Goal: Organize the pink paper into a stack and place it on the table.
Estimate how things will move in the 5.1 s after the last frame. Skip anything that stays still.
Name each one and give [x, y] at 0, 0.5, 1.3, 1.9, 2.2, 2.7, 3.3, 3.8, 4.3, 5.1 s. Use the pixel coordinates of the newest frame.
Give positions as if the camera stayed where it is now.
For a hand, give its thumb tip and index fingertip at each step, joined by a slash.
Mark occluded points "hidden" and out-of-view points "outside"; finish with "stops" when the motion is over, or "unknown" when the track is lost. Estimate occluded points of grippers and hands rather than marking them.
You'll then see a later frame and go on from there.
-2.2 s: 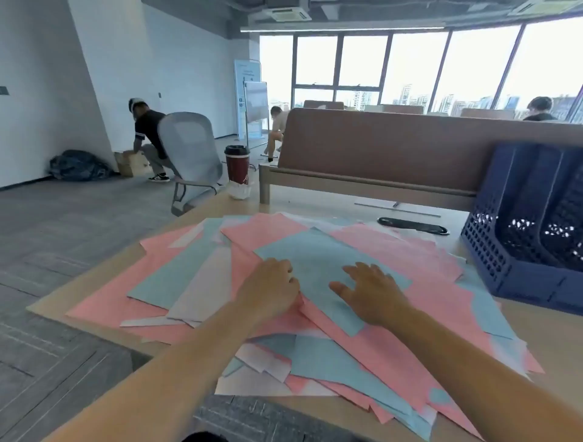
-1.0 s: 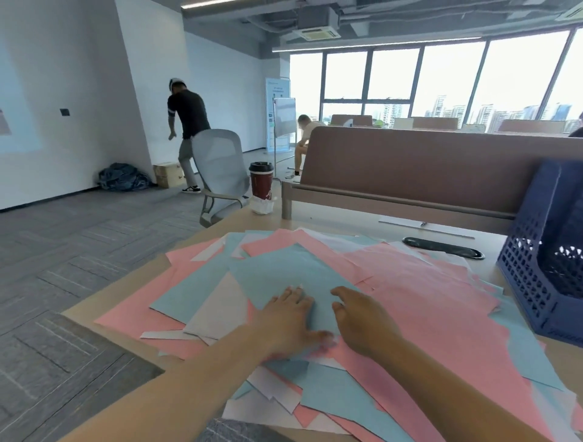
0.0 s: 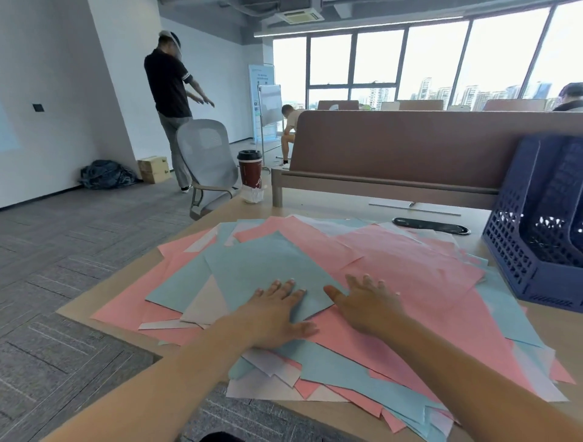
pink paper stack: [401, 292] [382, 289] [376, 284] [367, 291] [366, 289] [362, 291] [364, 294] [366, 295] [375, 303] [396, 322]
blue paper sheet: [266, 278] [248, 279] [220, 282] stops
left hand: [315, 325]/[304, 284] [312, 292]/[303, 274] [366, 292]/[369, 285] [346, 292]/[336, 278] [312, 292]/[310, 280] [317, 269]/[323, 274] [325, 284]/[319, 280] [317, 285]/[317, 279] [323, 290]/[328, 276] [357, 305]/[358, 289]
right hand: [327, 284]/[347, 275] [329, 271]/[338, 272] [387, 253]/[404, 251] [414, 279]/[412, 280] [422, 276]/[415, 274] [420, 284]/[412, 284] [399, 277]/[407, 277] [405, 266]/[422, 275] [411, 282]/[436, 287] [420, 273]/[446, 273]

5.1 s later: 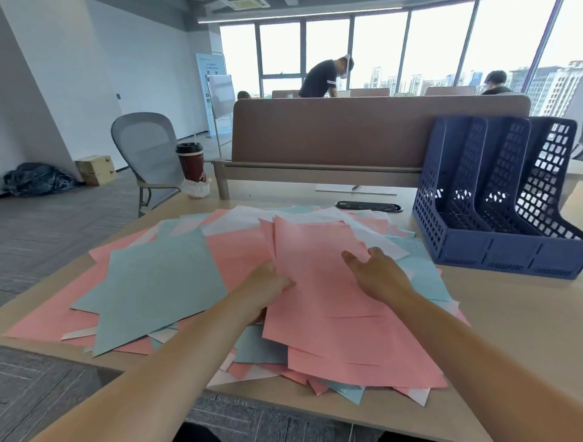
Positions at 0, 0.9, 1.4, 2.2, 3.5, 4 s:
pink paper stack: [328, 296] [299, 180] [296, 207] [291, 206] [253, 279] [263, 272]
left hand: [290, 286]/[292, 271] [250, 195]/[250, 176] [253, 183]/[250, 180] [258, 220]/[256, 220] [217, 276]/[220, 272] [222, 276]/[228, 275]
right hand: [346, 249]/[372, 247] [346, 192]/[343, 190] [333, 203]/[334, 198] [319, 225]/[327, 228] [277, 259]/[275, 262] [301, 255]/[298, 256]

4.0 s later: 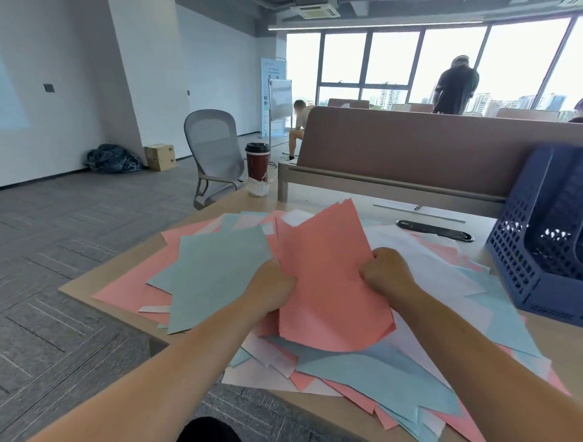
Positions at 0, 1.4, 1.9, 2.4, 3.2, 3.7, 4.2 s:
pink paper stack: [330, 283] [388, 246] [394, 243] [496, 260] outside outside outside
left hand: [289, 280]/[294, 279] [356, 213]/[358, 209] [378, 248]/[366, 235] [478, 254]/[485, 261] outside outside outside
right hand: [371, 273]/[368, 273] [447, 239]/[448, 229] [433, 259]/[430, 262] [575, 294]/[571, 291] outside outside outside

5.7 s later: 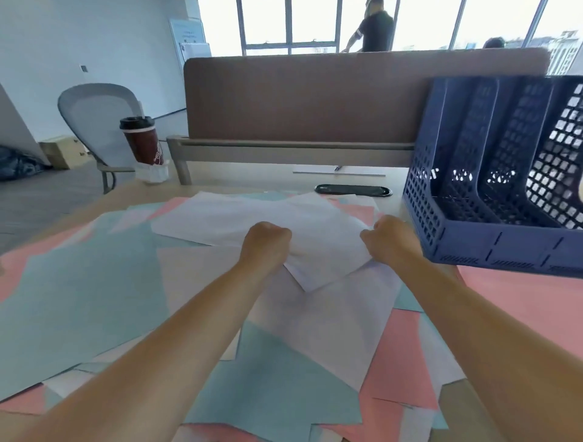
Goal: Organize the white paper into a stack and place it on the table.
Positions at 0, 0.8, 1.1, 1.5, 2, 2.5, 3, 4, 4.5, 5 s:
white paper stack: [319, 251] [331, 266] [315, 291] [309, 290] [315, 293] [312, 306] [303, 322] [350, 286] [381, 287] [260, 245]
left hand: [286, 242]/[279, 240] [289, 272]/[294, 256] [260, 286]/[271, 278] [256, 288]/[261, 283] [236, 290]/[242, 299] [246, 291]/[247, 273] [266, 313]/[315, 276] [264, 288]/[255, 313] [305, 294]/[303, 266] [215, 264]/[221, 252]
right hand: [373, 237]/[379, 242] [364, 256]/[378, 262] [344, 262]/[365, 275] [340, 262]/[358, 271] [360, 260]/[359, 256] [362, 281]/[360, 276] [345, 258]/[346, 270] [420, 269]/[424, 279] [437, 277]/[432, 276] [324, 240]/[315, 234]

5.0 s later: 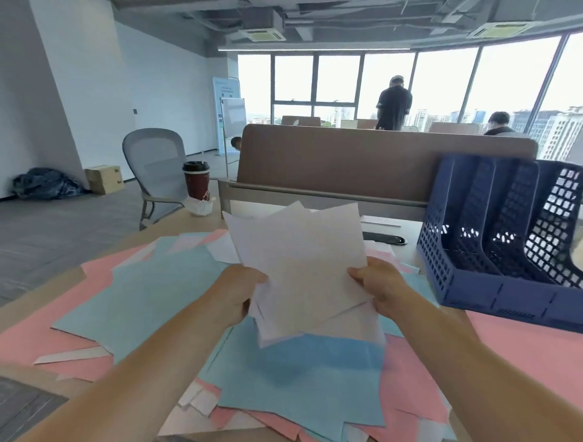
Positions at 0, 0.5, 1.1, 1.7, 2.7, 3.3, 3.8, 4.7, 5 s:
white paper stack: [305, 272] [257, 260] [260, 265] [281, 284] [291, 284] [281, 277] [276, 268] [273, 244] [277, 235]
left hand: [266, 284]/[272, 275] [221, 263]/[219, 252] [218, 269]/[217, 258] [235, 284]/[232, 276] [252, 277]/[252, 275] [240, 275]/[243, 256] [243, 261]/[245, 241] [240, 241]/[240, 235] [243, 228]/[242, 224]
right hand: [351, 274]/[344, 269] [294, 247]/[294, 251] [313, 248]/[309, 247] [345, 283]/[349, 292] [314, 273]/[332, 277] [330, 264]/[333, 268] [321, 262]/[320, 257] [312, 244]/[310, 239] [310, 239]/[309, 235]

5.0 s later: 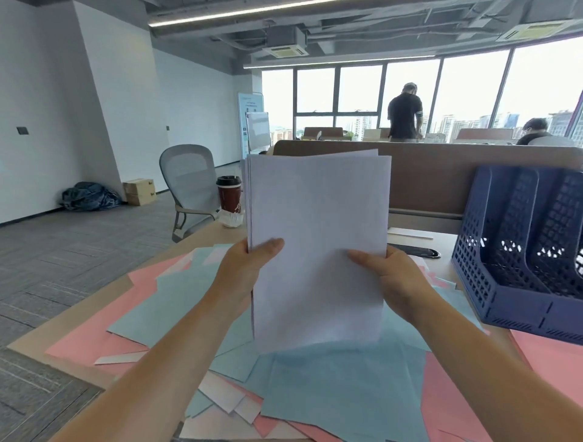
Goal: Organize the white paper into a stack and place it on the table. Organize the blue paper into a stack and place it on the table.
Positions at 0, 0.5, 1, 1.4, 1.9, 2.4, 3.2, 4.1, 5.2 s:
white paper stack: [317, 251] [322, 240] [326, 250] [365, 254] outside outside outside hidden hidden
blue paper sheet: [187, 296] [187, 296] [187, 296] [187, 296] [187, 296] [187, 296] [187, 296] [187, 296] [239, 306]
left hand: [284, 243]/[282, 238] [289, 240]/[285, 236] [304, 282]/[302, 276] [336, 279]/[337, 277] outside outside outside [364, 314]/[363, 314] [276, 328]/[264, 320]
right hand: [349, 254]/[347, 250] [353, 254]/[350, 252] [345, 285]/[349, 285] [397, 274]/[401, 270] outside outside outside [388, 316]/[389, 313] [297, 293]/[320, 289]

